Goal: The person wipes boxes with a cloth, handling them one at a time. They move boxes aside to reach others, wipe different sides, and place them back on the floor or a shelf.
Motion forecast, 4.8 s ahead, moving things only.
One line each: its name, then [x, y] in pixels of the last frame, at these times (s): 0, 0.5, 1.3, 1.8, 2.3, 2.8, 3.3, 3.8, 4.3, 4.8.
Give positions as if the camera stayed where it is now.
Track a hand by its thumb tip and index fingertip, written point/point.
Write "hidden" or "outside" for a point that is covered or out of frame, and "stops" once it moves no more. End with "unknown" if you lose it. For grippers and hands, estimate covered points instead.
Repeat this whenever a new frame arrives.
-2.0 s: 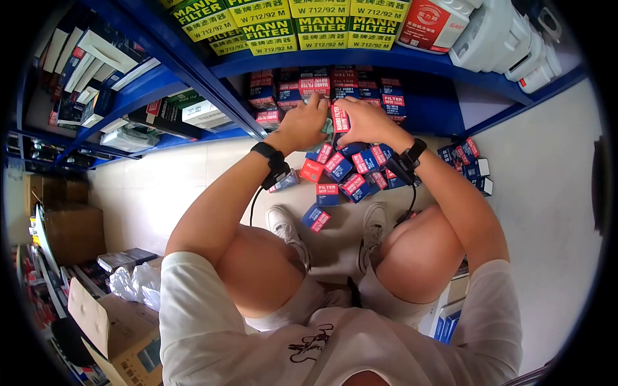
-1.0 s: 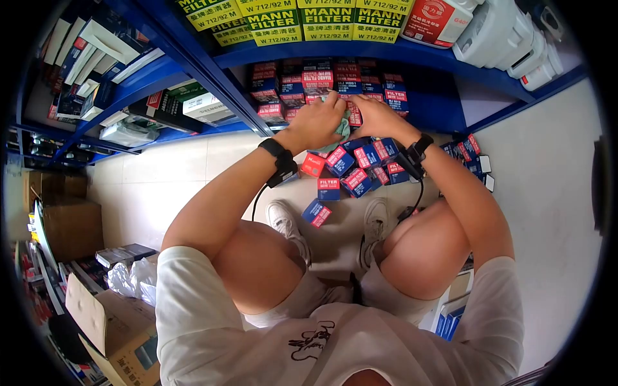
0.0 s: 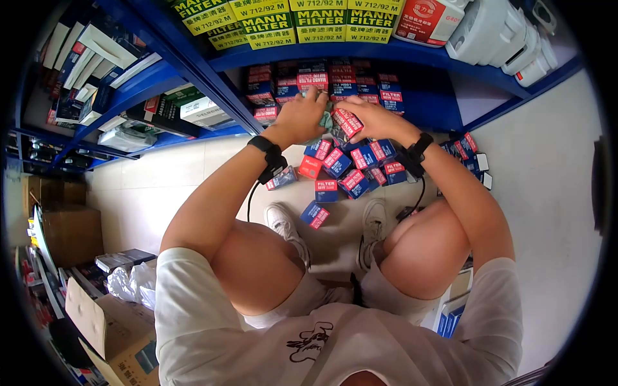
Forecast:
green cloth: [326, 121] [329, 132] [332, 128] [331, 123] [331, 123] [318, 122] [335, 128] [321, 121] [339, 125] [321, 118]
blue and red filter box: [347, 123] [347, 116] [344, 117] [344, 117] [343, 118] [346, 107] [347, 115] [342, 115] [351, 113] [346, 119]
left hand: [321, 127]/[322, 96] [323, 137]/[328, 105] [328, 134]/[328, 102] [328, 130]/[326, 98] [328, 126]/[326, 97] [316, 126]/[313, 98] [330, 133]/[334, 102] [316, 128]/[314, 98] [335, 135]/[335, 104] [316, 124]/[314, 95]
right hand: [353, 141]/[335, 105] [347, 136]/[335, 95] [344, 136]/[338, 100] [342, 132]/[336, 96] [340, 132]/[338, 101] [354, 120]/[348, 82] [347, 131]/[342, 97] [353, 126]/[345, 94] [352, 133]/[344, 99] [354, 137]/[337, 101]

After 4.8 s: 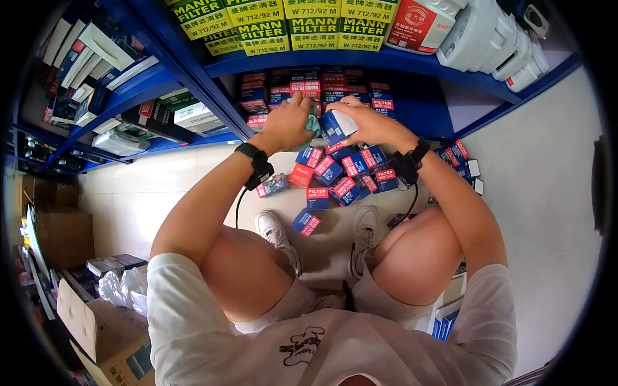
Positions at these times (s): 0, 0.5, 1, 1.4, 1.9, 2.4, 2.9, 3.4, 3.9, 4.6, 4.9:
green cloth: [313, 125] [327, 135] [331, 138] [325, 132] [317, 122] [325, 130] [316, 113] [326, 119] [328, 121] [291, 117] [298, 136]
left hand: [308, 131]/[307, 102] [322, 141]/[325, 110] [323, 140]/[328, 111] [316, 135]/[321, 107] [311, 128]/[314, 99] [318, 136]/[325, 106] [313, 120]/[309, 90] [324, 127]/[320, 97] [323, 133]/[323, 101] [288, 125]/[287, 94] [295, 143]/[300, 111]
right hand: [345, 144]/[329, 108] [342, 136]/[338, 100] [340, 141]/[333, 108] [339, 139]/[331, 101] [344, 136]/[337, 100] [344, 137]/[335, 98] [335, 137]/[333, 101] [338, 139]/[335, 103] [336, 136]/[334, 100] [338, 143]/[332, 106] [333, 140]/[323, 103]

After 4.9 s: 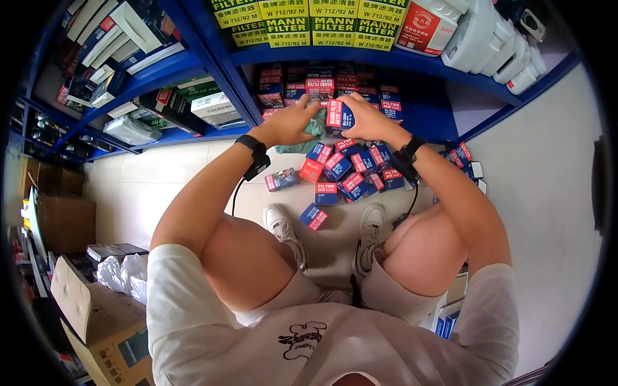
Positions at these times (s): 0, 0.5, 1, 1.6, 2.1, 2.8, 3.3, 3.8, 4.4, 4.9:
green cloth: [313, 127] [284, 130] [254, 149] [261, 156] [256, 154] [254, 154] [257, 153] [262, 151] [265, 154] [268, 151]
blue and red filter box: [339, 117] [318, 122] [294, 120] [274, 113] [273, 113] [268, 109] [271, 95] stops
left hand: [310, 134]/[315, 103] [283, 132]/[290, 103] [257, 146]/[263, 119] [265, 153]/[274, 130] [262, 151]/[269, 128] [260, 147]/[263, 120] [263, 145]/[262, 117] [269, 144]/[263, 117] [272, 145]/[266, 109] [276, 140]/[269, 106]
right hand: [345, 132]/[337, 97] [322, 138]/[315, 104] [295, 135]/[288, 111] [272, 127]/[276, 99] [281, 124]/[276, 100] [281, 116]/[275, 100] [279, 128]/[279, 119] [281, 130]/[275, 112] stops

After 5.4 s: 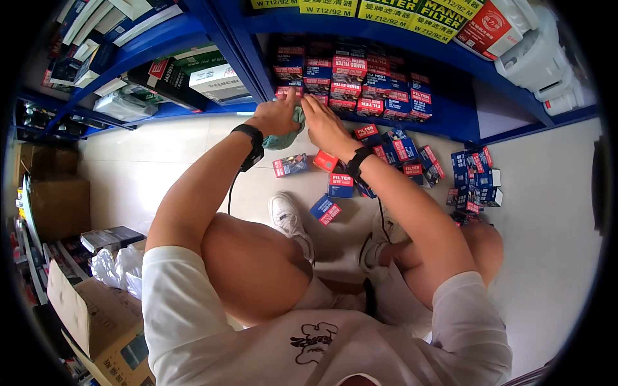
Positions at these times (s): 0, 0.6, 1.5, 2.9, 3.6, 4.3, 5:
green cloth: [288, 134] [315, 132] [360, 146] [426, 149] [432, 151] [424, 146] [422, 146]
blue and red filter box: [481, 159] [481, 159] [481, 159] [481, 159] [481, 153] [435, 150] [432, 151]
left hand: [297, 123]/[291, 85] [327, 126]/[331, 98] [364, 142]/[374, 118] [429, 150]/[439, 131] [433, 154]/[443, 136] [422, 147]/[436, 128] unknown
right hand: [314, 119]/[305, 96] [366, 116]/[358, 105] [437, 133]/[438, 135] [468, 153]/[469, 151] [479, 152]/[488, 146] [436, 157]/[445, 141] [431, 152]/[441, 138]

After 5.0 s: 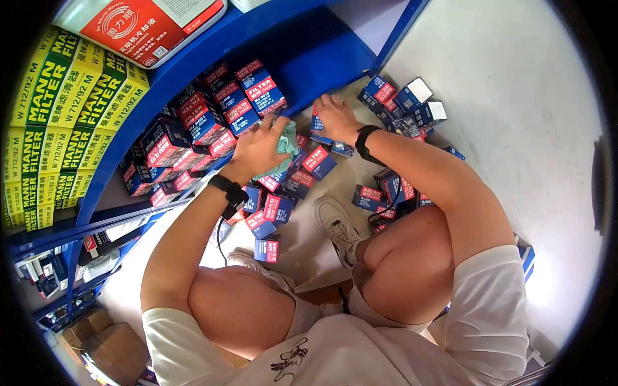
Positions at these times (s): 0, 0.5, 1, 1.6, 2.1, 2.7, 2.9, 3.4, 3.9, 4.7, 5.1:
green cloth: [287, 145] [285, 147] [278, 153] [260, 169] [240, 185] [232, 192] [229, 193] [231, 188] [237, 182] [230, 180] [236, 181]
blue and red filter box: [319, 125] [341, 109] [351, 102] stops
blue and red filter box: [342, 148] [342, 148] [343, 147] [337, 143] [344, 143] [256, 174] [256, 177] [265, 166] [320, 146] [336, 142] [342, 157]
right hand: [319, 128]/[319, 105] [344, 104]/[345, 90] [341, 133]/[340, 127] [342, 142]/[340, 124] [350, 146]/[341, 115] [278, 175]/[245, 152] [279, 180]/[243, 159] [287, 169]/[258, 144] [327, 148]/[317, 116] [343, 142]/[327, 112] [341, 160]/[349, 142]

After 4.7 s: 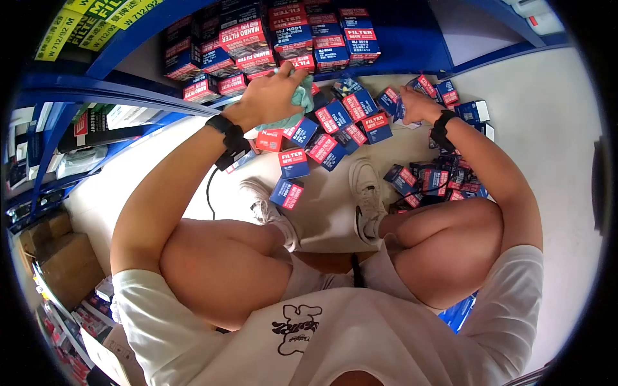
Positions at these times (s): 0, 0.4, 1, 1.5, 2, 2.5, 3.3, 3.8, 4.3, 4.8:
green cloth: [300, 101] [306, 105] [296, 99] [281, 97] [276, 98] [276, 94] [283, 115] [298, 102] [297, 99] [295, 96]
blue and red filter box: [405, 116] [403, 132] [398, 128] hidden hidden hidden hidden hidden hidden hidden
blue and red filter box: [333, 117] [333, 117] [333, 117] hidden hidden hidden [328, 113] [333, 94] [325, 78] [317, 76]
left hand: [298, 106]/[303, 70] [302, 109]/[306, 74] [292, 104]/[296, 68] [277, 101]/[278, 64] [273, 99]/[273, 63] [270, 105]/[275, 69] [271, 128]/[290, 89] [285, 114]/[304, 71] [287, 109]/[296, 60] [295, 103]/[290, 57]
right hand: [407, 120]/[402, 87] [401, 134]/[410, 122] [370, 103]/[360, 92] [313, 136]/[283, 122] [315, 134]/[284, 122] [315, 122]/[288, 114] [347, 116]/[325, 92] [350, 99]/[325, 70] [343, 92]/[324, 51] [319, 101]/[310, 50]

